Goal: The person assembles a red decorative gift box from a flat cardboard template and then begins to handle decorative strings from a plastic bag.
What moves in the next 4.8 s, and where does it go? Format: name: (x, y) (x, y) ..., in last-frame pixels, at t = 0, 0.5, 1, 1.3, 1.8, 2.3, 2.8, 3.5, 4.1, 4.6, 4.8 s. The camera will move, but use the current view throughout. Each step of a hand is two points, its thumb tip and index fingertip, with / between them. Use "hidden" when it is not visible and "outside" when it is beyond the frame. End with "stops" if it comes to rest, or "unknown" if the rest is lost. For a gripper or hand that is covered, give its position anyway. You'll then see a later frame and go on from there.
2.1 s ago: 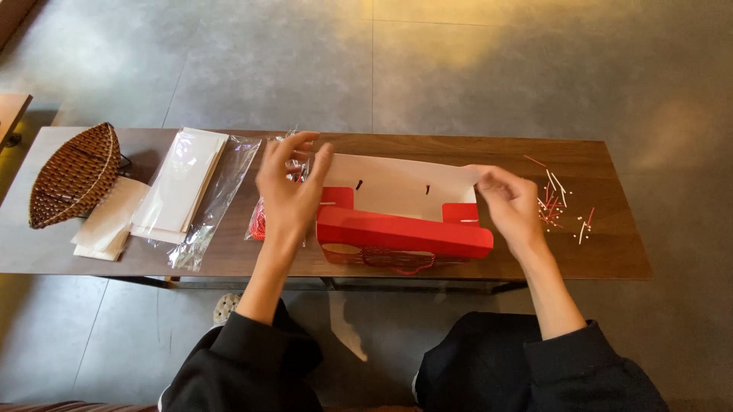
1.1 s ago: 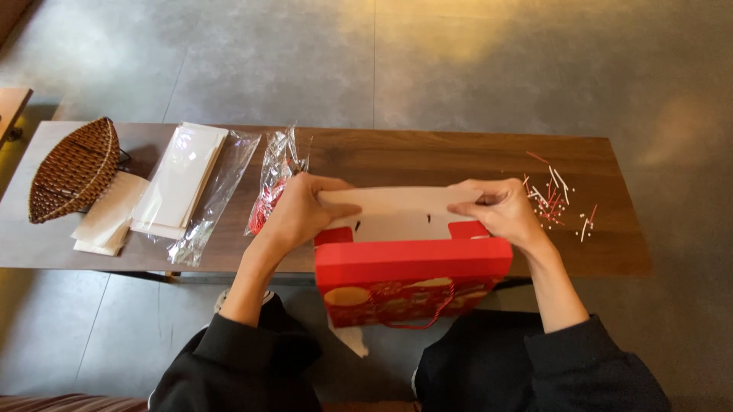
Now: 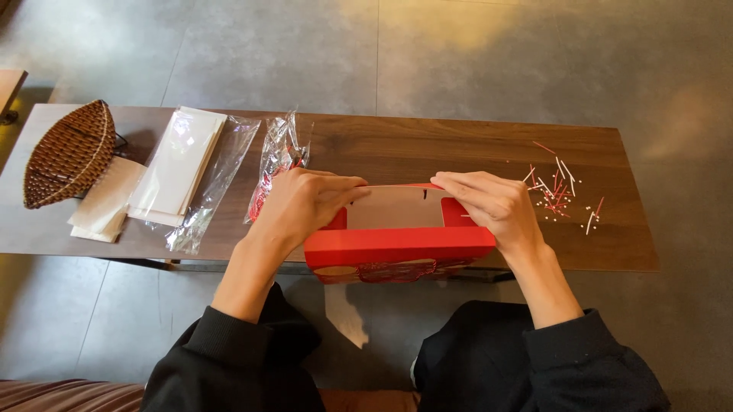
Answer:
red decorative gift box: (400, 235) (396, 235) (402, 233) (403, 235) (404, 237) (413, 247) (374, 330) (377, 365) (397, 331) (414, 200) (416, 196)
left hand: (354, 192)/(363, 187) (364, 192)/(367, 185) (364, 219)/(365, 183) (365, 223)/(367, 186) (367, 227)/(369, 187) (370, 208)/(366, 186) (387, 263)/(379, 254) (339, 372)/(363, 330) (357, 269)/(370, 269) (416, 163)/(438, 150) (425, 157)/(453, 142)
right hand: (454, 189)/(435, 186) (440, 195)/(432, 188) (432, 219)/(431, 182) (432, 223)/(431, 188) (430, 230)/(427, 192) (438, 212)/(437, 181) (416, 245)/(415, 235) (433, 242)/(434, 240) (461, 215)/(455, 211) (529, 141)/(502, 140) (493, 140)/(478, 137)

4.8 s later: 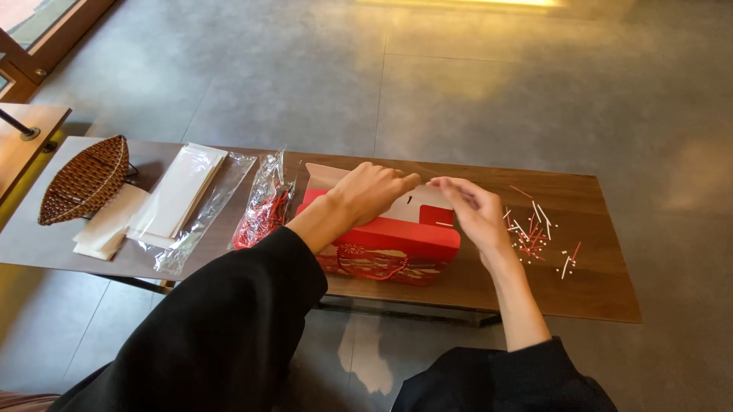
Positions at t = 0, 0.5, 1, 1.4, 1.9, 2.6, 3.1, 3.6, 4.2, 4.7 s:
red decorative gift box: (380, 229) (386, 233) (370, 240) (371, 241) (363, 242) (362, 240) (363, 244) (369, 244) (371, 243) (375, 242)
left hand: (390, 193)/(415, 181) (415, 183)/(408, 198) (402, 194)/(394, 196) (420, 195)/(406, 202) (417, 205)/(413, 204) (411, 211)/(410, 199) (369, 199)/(371, 196) (369, 203)/(373, 190) (338, 198)/(349, 183) (323, 194)/(331, 183)
right hand: (440, 178)/(432, 176) (432, 182)/(426, 177) (431, 199)/(425, 195) (432, 200)/(419, 195) (432, 204)/(418, 197) (421, 212)/(422, 194) stops

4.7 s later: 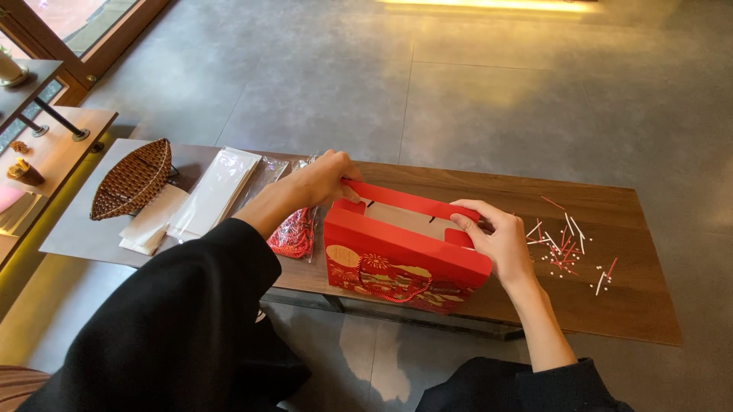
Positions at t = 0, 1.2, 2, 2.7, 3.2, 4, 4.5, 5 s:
red decorative gift box: (405, 248) (376, 221) (368, 198) (363, 195) (355, 190) (353, 183) stops
left hand: (355, 200)/(363, 189) (378, 247)/(375, 208) (390, 257)/(396, 225) (384, 245)/(395, 233) (378, 250)/(383, 235) (378, 238)/(375, 238) (375, 239)/(368, 231) (372, 236)/(367, 226)
right hand: (453, 216)/(452, 204) (400, 252)/(414, 216) (407, 247)/(403, 208) (412, 245)/(397, 216) (405, 246)/(391, 220) (392, 249)/(378, 222) (389, 249)/(379, 220) (380, 248)/(376, 222)

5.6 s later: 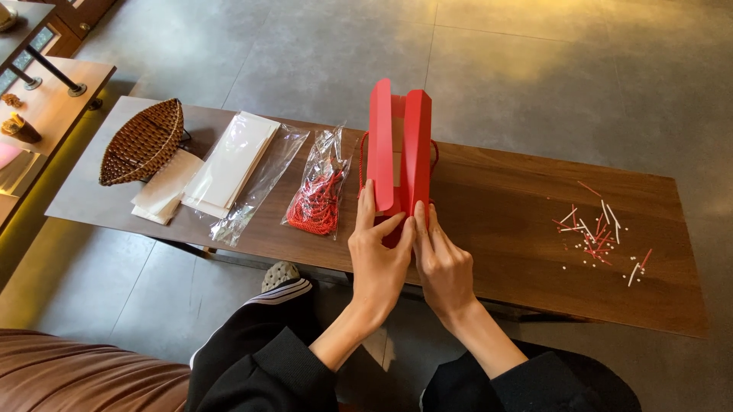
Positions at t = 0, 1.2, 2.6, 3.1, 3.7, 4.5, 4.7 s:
red decorative gift box: (399, 158) (394, 154) (392, 156) (393, 170) (398, 171) (420, 184) (420, 194)
left hand: (414, 221)/(407, 209) (405, 226)/(408, 215) (425, 202)/(419, 188) (437, 229)/(454, 198) (428, 233)/(455, 197) (474, 220)/(491, 200) (496, 229)/(504, 202)

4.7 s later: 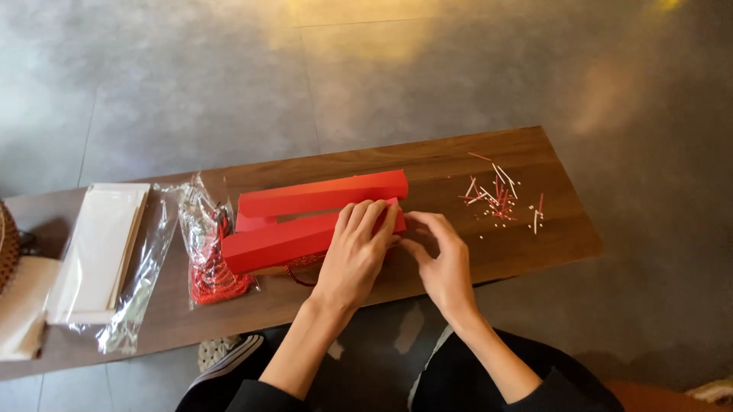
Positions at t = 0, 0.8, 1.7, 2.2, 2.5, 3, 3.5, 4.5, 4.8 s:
red decorative gift box: (316, 227) (301, 219) (307, 227) (305, 226) (305, 227) (302, 229) (299, 227) stops
left hand: (398, 237)/(396, 210) (369, 242)/(360, 199) (316, 250)/(315, 216) (324, 243)/(312, 217) (326, 238)/(319, 218) (344, 245)/(343, 220) (323, 263)/(356, 216) (354, 241)/(361, 218) (358, 242)/(363, 213)
right hand: (400, 242)/(404, 214) (383, 235)/(388, 213) (377, 224)/(382, 207) (376, 234)/(375, 220) (376, 234)/(375, 221) (373, 236)/(371, 222) (371, 236)/(367, 225) (365, 242)/(363, 235) (365, 240)/(363, 232)

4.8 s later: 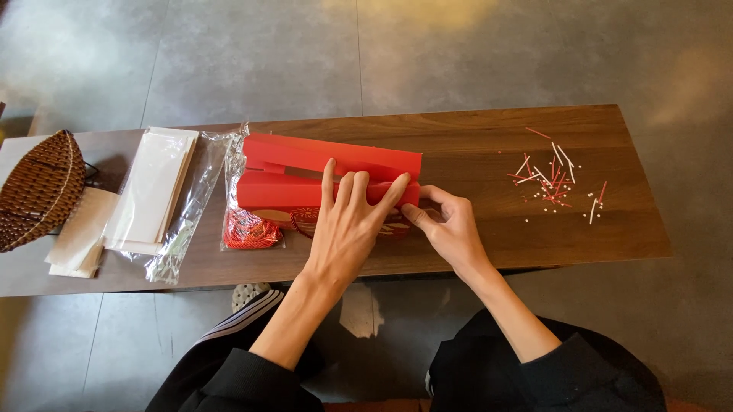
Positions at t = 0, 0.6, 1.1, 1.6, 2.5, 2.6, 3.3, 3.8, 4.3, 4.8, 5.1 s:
red decorative gift box: (330, 187) (327, 188) (327, 188) (327, 188) (328, 187) (327, 186) (335, 190) (339, 186) (341, 187) (341, 187) (392, 189)
left hand: (392, 206)/(401, 176) (394, 202)/(404, 166) (396, 201)/(405, 163) (395, 199)/(403, 161) (395, 199)/(399, 160) (396, 199)/(399, 161) (404, 219)/(413, 179) (405, 222)/(416, 187) (407, 217)/(416, 183) (410, 208)/(421, 179) (388, 209)/(392, 175)
right hand: (399, 206)/(398, 197) (401, 197)/(395, 188) (399, 195)/(392, 187) (399, 194)/(394, 189) (399, 194)/(395, 190) (406, 190)/(403, 185) (420, 188)/(415, 164) (423, 190)/(427, 178) (437, 183)/(431, 167) (424, 200)/(425, 198) (473, 149)/(469, 146)

